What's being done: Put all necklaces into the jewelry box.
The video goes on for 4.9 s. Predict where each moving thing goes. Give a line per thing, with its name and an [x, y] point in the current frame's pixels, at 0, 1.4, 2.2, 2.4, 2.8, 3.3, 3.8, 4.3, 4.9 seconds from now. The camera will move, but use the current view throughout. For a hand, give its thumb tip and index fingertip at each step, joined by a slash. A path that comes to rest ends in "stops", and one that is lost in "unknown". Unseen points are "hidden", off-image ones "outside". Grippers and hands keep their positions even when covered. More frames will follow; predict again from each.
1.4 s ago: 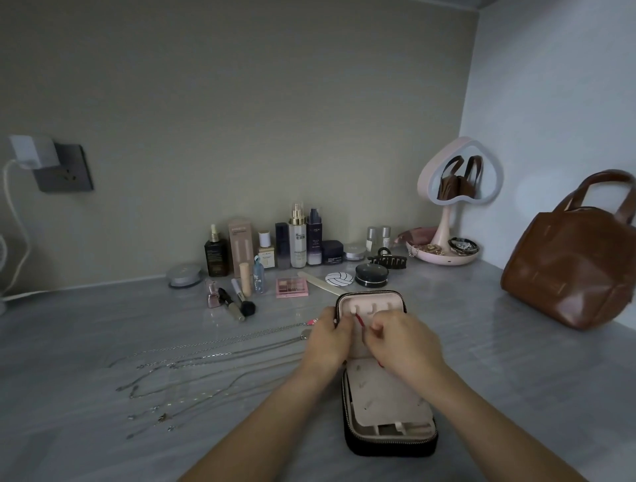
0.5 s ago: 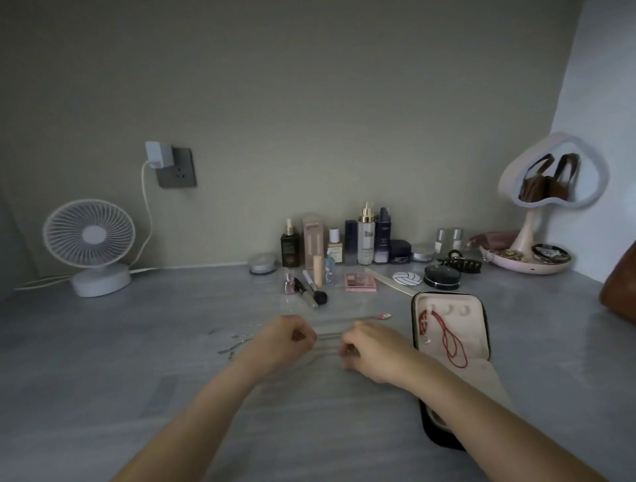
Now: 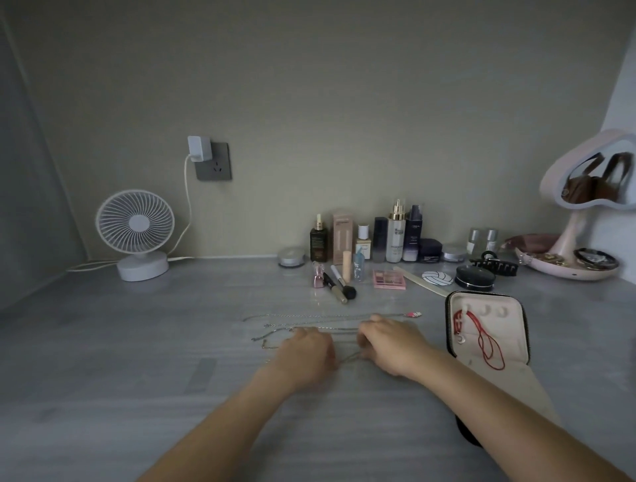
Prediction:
bunch of thin gold necklaces: [345, 359] [347, 352] [423, 320] [457, 309] [497, 310] [517, 321] [510, 331] [488, 328] [484, 326]
left hand: [334, 356]/[329, 349] [342, 347]/[339, 353] [395, 273]/[430, 306] [438, 293]/[452, 310] [492, 291]/[499, 307] [495, 302]/[492, 315] [469, 290]/[471, 283] [485, 308]/[464, 293] [480, 307]/[467, 293]
right hand: [358, 348]/[358, 339] [355, 348]/[343, 337] [414, 277]/[413, 286] [457, 271]/[460, 279] [504, 304]/[500, 308] [490, 318]/[479, 307] [483, 309]/[490, 318] [486, 296]/[489, 304] [490, 308]/[507, 326]

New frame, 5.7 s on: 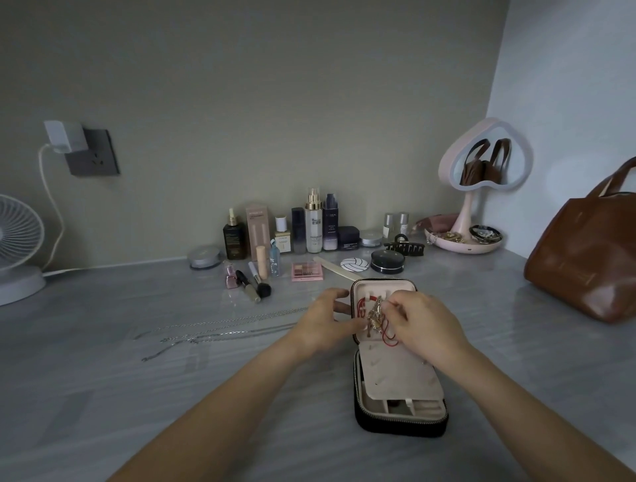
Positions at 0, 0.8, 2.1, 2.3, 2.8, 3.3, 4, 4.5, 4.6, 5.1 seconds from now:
bunch of silver chain necklaces: [227, 331] [227, 331] [258, 322] [288, 317] [363, 280] [393, 282] [409, 303] [404, 305] stops
left hand: [367, 320]/[348, 288] [244, 324]/[227, 320] [262, 312]/[256, 322] [298, 286]/[297, 295] [366, 245]/[366, 260] [396, 230]/[395, 246] [403, 285]/[406, 303] [401, 286]/[389, 304] [397, 291]/[394, 308] [407, 319]/[382, 276]
right hand: [384, 300]/[390, 317] [343, 312]/[356, 333] [275, 321]/[279, 323] [293, 296]/[302, 302] [368, 238]/[371, 252] [392, 253]/[401, 262] [420, 293]/[413, 284] [398, 300]/[399, 300] [401, 297]/[400, 301] [405, 290]/[400, 297]

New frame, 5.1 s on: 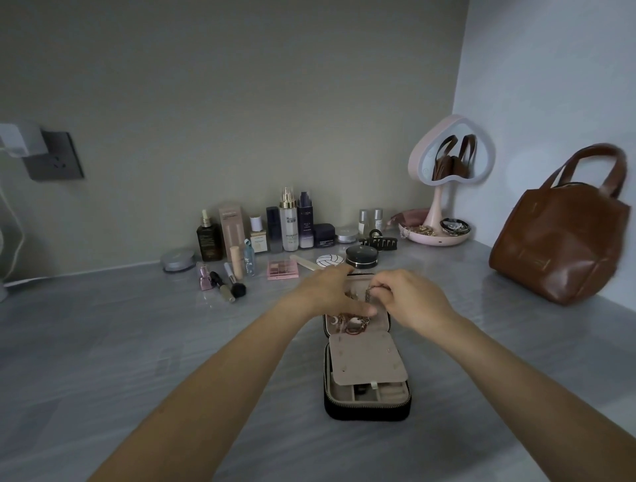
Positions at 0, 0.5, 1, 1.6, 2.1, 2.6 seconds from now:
left hand: [375, 310]/[353, 270] [364, 284]/[354, 275] [362, 278]/[357, 272] stops
right hand: [373, 282]/[369, 289] [368, 274]/[368, 270] [373, 270]/[384, 275] [373, 284]/[387, 288] [369, 281]/[377, 283] [376, 270]/[387, 258]

